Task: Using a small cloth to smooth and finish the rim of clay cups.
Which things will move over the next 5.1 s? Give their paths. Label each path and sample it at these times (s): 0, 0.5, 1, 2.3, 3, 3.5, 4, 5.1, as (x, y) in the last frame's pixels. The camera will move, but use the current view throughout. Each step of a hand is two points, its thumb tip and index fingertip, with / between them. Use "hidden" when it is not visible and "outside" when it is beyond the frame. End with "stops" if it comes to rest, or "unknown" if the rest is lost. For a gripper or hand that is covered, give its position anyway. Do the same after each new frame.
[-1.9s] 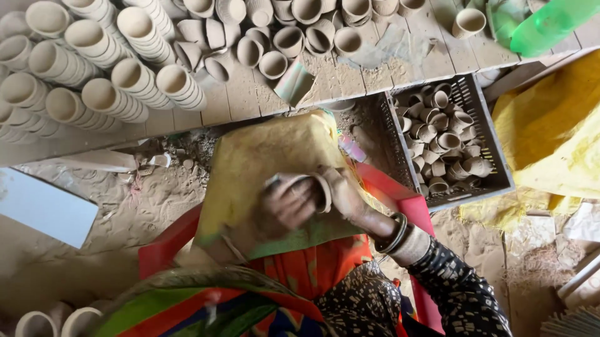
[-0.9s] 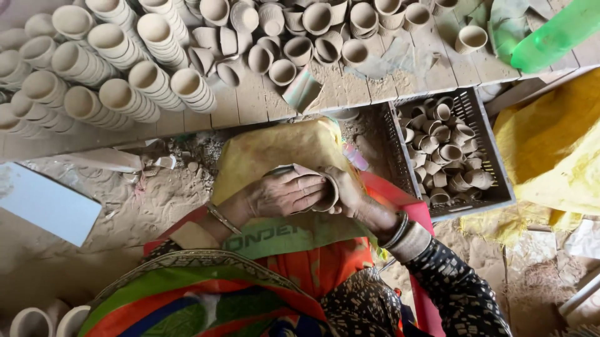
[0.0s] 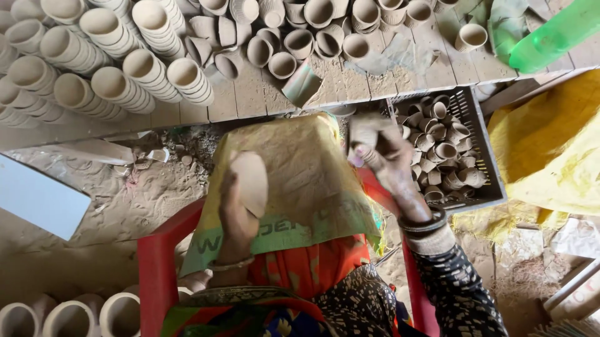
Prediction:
small ribbed clay cup: (366, 134) (306, 175) (305, 172) (349, 176) (341, 179) (337, 181) (336, 180) (338, 165)
small dusty sanding cloth: (250, 183) (293, 178) (292, 164) (288, 192) (310, 183) (307, 182) (311, 183) (310, 197)
left hand: (243, 176)/(247, 150) (264, 166)/(269, 148) (279, 166)/(291, 146) (283, 211)/(285, 179) (327, 208)/(338, 183) (330, 203)/(338, 184) (329, 203)/(338, 186) (302, 195)/(314, 190)
right hand: (357, 150)/(352, 134) (333, 181)/(328, 160) (304, 199)/(306, 160) (366, 150)/(337, 160) (346, 153)/(329, 160) (339, 160)/(328, 165) (337, 161)/(328, 165) (353, 150)/(335, 144)

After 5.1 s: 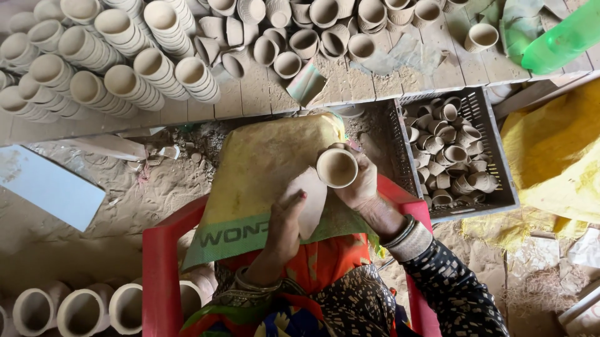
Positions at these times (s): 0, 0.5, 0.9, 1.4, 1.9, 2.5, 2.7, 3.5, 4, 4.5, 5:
small ribbed clay cup: (337, 167) (339, 175) (339, 178) (332, 180) (333, 178) (333, 180) (333, 180) (311, 171) (236, 103) (252, 94) (267, 86)
small dusty sanding cloth: (309, 199) (284, 189) (293, 192) (316, 186) (315, 190) (322, 203) (310, 185) (312, 206) (229, 152) outside (208, 62)
left hand: (301, 197)/(313, 192) (286, 200)/(290, 175) (302, 216)/(309, 189) (336, 210)/(339, 188) (338, 205)/(339, 191) (333, 204)/(338, 196) (333, 203)/(339, 189) (299, 205)/(309, 186) (195, 161)/(205, 132) outside (193, 45)/(209, 20)
right hand: (352, 152)/(334, 146) (354, 156)/(328, 155) (350, 160)/(327, 158) (336, 162)/(324, 171) (337, 162)/(325, 171) (332, 175)/(325, 172) (335, 166)/(329, 166) (325, 162)/(319, 154) (291, 192)/(293, 183) (195, 336)/(183, 325) (208, 297)/(208, 267)

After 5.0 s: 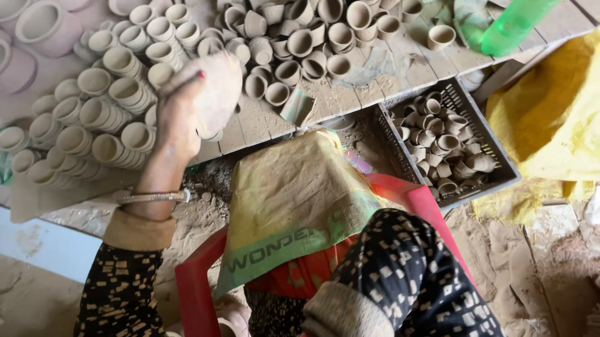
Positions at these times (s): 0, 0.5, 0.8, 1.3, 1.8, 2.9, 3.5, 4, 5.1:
small ribbed clay cup: (268, 103) (279, 95) (299, 161) (333, 186) (333, 180) hidden hidden (332, 189) (329, 204)
small dusty sanding cloth: (212, 93) (263, 129) (273, 183) (283, 190) (311, 195) (311, 174) (324, 186) (305, 186) (305, 188)
left hand: (199, 80)/(209, 57) (244, 115)/(265, 98) (252, 169)/(268, 151) (269, 184)/(286, 166) (306, 191)/(302, 163) (329, 182)/(306, 157) (328, 180)/(313, 156) (285, 178)/(299, 154) (291, 174)/(294, 155)
right hand: (241, 315)/(235, 286) (312, 216)/(305, 187) (340, 190)/(336, 167) (350, 189)/(347, 180) (350, 190)/(346, 182) (341, 209)/(335, 203) (349, 210)/(345, 206) (344, 207)/(338, 193) (339, 221)/(330, 219)

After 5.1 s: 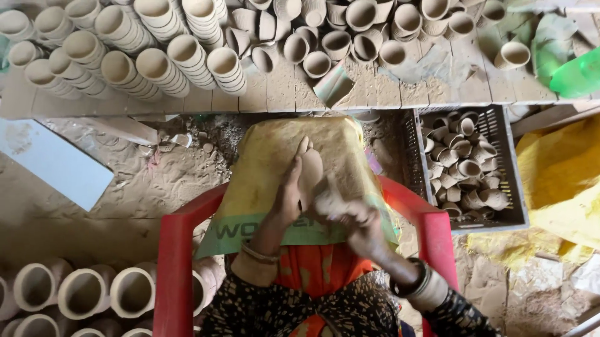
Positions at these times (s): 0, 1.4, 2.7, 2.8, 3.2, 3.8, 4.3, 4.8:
small dusty sanding cloth: (310, 176) (313, 170) (324, 185) (315, 155) (313, 171) (307, 176) (312, 194) (318, 173)
left hand: (300, 158)/(308, 139) (304, 167)/(317, 146) (359, 198)/(350, 160) (326, 161)/(321, 134) (310, 163)/(308, 139) (294, 193)/(308, 150) (343, 195)/(333, 159) (304, 167)/(323, 147)
right hand: (334, 219)/(327, 215) (335, 213)/(333, 195) (345, 212)/(344, 208) (333, 217)/(329, 217) (338, 215)/(332, 210) (339, 214)/(337, 203) (342, 208)/(340, 211) (336, 214)/(333, 203)

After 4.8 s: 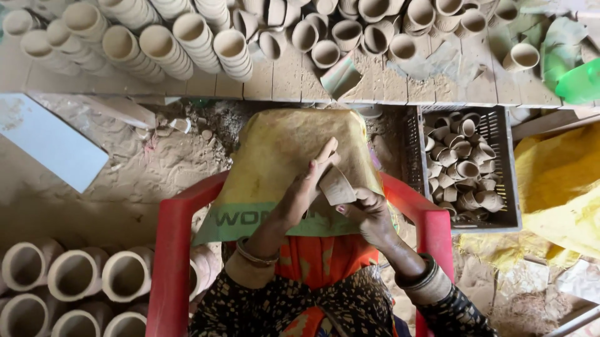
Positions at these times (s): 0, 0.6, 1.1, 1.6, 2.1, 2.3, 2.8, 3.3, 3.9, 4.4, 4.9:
small ribbed clay cup: (337, 186) (349, 187) (334, 193) (346, 185) (348, 181) (352, 186) (337, 187) (382, 184) (368, 186) (377, 187) (360, 187)
small dusty sanding cloth: (325, 167) (333, 165) (310, 164) (304, 173) (316, 172) (315, 184) (323, 203) (312, 192) (316, 178) (351, 207) (349, 196)
left hand: (312, 160)/(331, 141) (341, 179)/(335, 146) (307, 145)/(308, 123) (281, 157)/(301, 128) (303, 186)/(312, 145) (345, 202)/(333, 162) (303, 166)/(330, 154) (309, 204)/(307, 188) (337, 205)/(351, 186) (372, 205)/(376, 195) (364, 212)/(368, 198)
right hand: (339, 209)/(337, 198) (340, 208)/(340, 200) (342, 210)/(340, 198) (353, 204)/(351, 186) (357, 196)/(353, 179) (343, 199)/(344, 195) (358, 180)/(355, 167) (399, 165)/(370, 170) (387, 168)/(360, 169) (391, 182)/(371, 172) (368, 179)/(354, 172)

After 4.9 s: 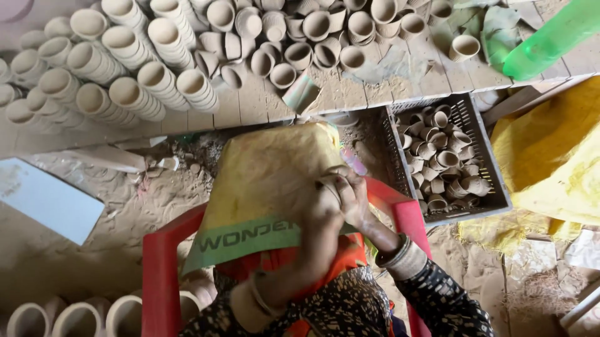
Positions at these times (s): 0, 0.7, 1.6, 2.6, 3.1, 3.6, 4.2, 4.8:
small ribbed clay cup: (331, 191) (346, 177) (333, 201) (324, 201) (335, 195) (331, 205) (370, 182) (349, 184)
small dusty sanding cloth: (321, 201) (331, 200) (308, 198) (297, 185) (322, 197) (300, 198) (304, 186) (296, 195)
left hand: (337, 214)/(340, 200) (343, 203)/(349, 206) (334, 224)/(341, 208) (311, 211)/(323, 198) (335, 203)/(338, 191) (320, 220)/(328, 205) (299, 193)/(308, 172) (291, 198)/(300, 180)
right hand: (336, 182)/(324, 178) (357, 173)/(343, 168) (336, 181)/(327, 186) (327, 178)/(317, 195) (345, 175)/(331, 184) (329, 188)/(325, 188) (389, 162)/(363, 166) (368, 166)/(342, 167)

